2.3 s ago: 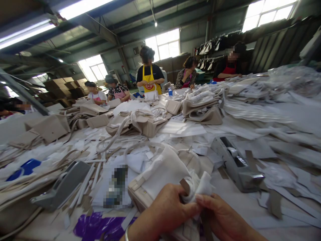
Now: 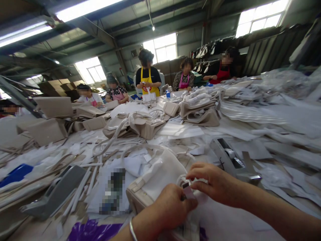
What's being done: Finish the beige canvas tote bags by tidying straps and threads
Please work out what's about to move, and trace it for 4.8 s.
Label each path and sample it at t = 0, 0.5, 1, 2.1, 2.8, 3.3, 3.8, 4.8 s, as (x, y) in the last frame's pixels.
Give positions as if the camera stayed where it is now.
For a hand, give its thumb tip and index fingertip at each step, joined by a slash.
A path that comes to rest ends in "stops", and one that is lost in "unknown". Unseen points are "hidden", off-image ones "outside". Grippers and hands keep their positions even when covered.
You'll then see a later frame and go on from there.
beige tote bag with white-wrapped straps: (164, 189) (163, 189) (163, 189) (164, 189) (170, 182) hidden hidden (164, 191)
brown and white cardboard strip: (188, 191) (187, 193) (185, 194) (186, 197) (191, 194) hidden hidden (191, 197)
piece of clear tape: hidden hidden hidden hidden hidden hidden (265, 182) (193, 198)
right hand: (192, 185)/(188, 185) (188, 188)/(188, 194) (191, 195)/(193, 200) (193, 197)/(192, 203) (199, 206)/(196, 205) (251, 161)/(250, 168) (265, 184)/(269, 194) (193, 198)/(200, 210)

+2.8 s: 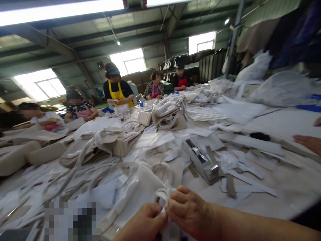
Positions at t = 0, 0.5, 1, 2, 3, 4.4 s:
beige tote bag with white-wrapped straps: (143, 204) hidden hidden (138, 217) (140, 215) (141, 219)
piece of clear tape: hidden hidden (221, 172) (168, 212) (166, 213) hidden
right hand: (171, 220)/(170, 220) (209, 156)/(211, 163) (221, 174)/(226, 181) (167, 212)/(175, 223) (167, 216)/(176, 225) unknown

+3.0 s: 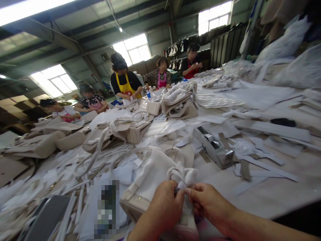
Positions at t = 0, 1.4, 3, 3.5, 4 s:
beige tote bag with white-wrapped straps: (158, 189) (159, 193) hidden (184, 188) (181, 188)
left hand: (181, 191)/(181, 199) (123, 188)/(131, 187) unknown

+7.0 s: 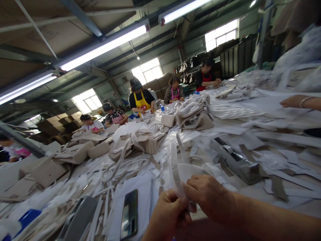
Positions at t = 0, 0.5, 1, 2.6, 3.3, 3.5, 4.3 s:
beige tote bag with white-wrapped straps: (193, 204) (193, 204) (191, 206) (191, 191) (189, 204) (190, 207) (194, 203)
left hand: (190, 195)/(192, 205) (186, 189)/(189, 202) (180, 195)/(187, 200) (185, 187)/(189, 192) (178, 188)/(183, 196) (188, 193)/(189, 200) (188, 190)/(190, 197)
right hand: (191, 198)/(188, 201) (192, 187)/(185, 188) (178, 192)/(179, 194) (187, 195)/(189, 200) (184, 198)/(186, 206) (186, 196)/(195, 203) (185, 179)/(195, 193)

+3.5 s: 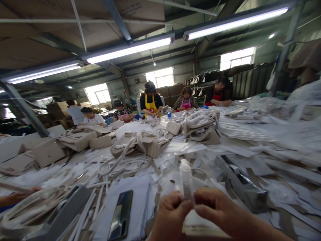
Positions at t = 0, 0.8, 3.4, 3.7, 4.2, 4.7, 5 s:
beige tote bag with white-wrapped straps: (196, 218) (198, 215) (204, 197) (201, 215) (205, 217) (209, 221) (209, 222)
left hand: (195, 203)/(195, 211) (194, 200)/(195, 208) (191, 174)/(187, 187) (196, 179)/(188, 189) (194, 185)/(187, 193) (182, 187)/(180, 194) (180, 195)/(174, 207)
right hand: (193, 205)/(200, 215) (192, 188)/(200, 205) (189, 180)/(190, 185) (189, 192)/(191, 197) (190, 189)/(193, 196) (190, 185)/(194, 189) (188, 185)/(195, 189)

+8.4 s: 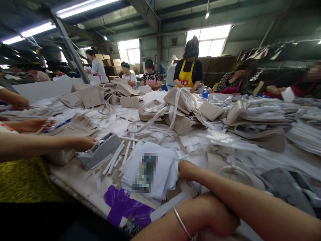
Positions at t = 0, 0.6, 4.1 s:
beige tote bag with white-wrapped straps: (228, 208) (275, 238) outside
left hand: (247, 221)/(252, 217) (241, 202)/(237, 213) (255, 205)/(243, 210)
right hand: (173, 164)/(178, 170) outside unknown

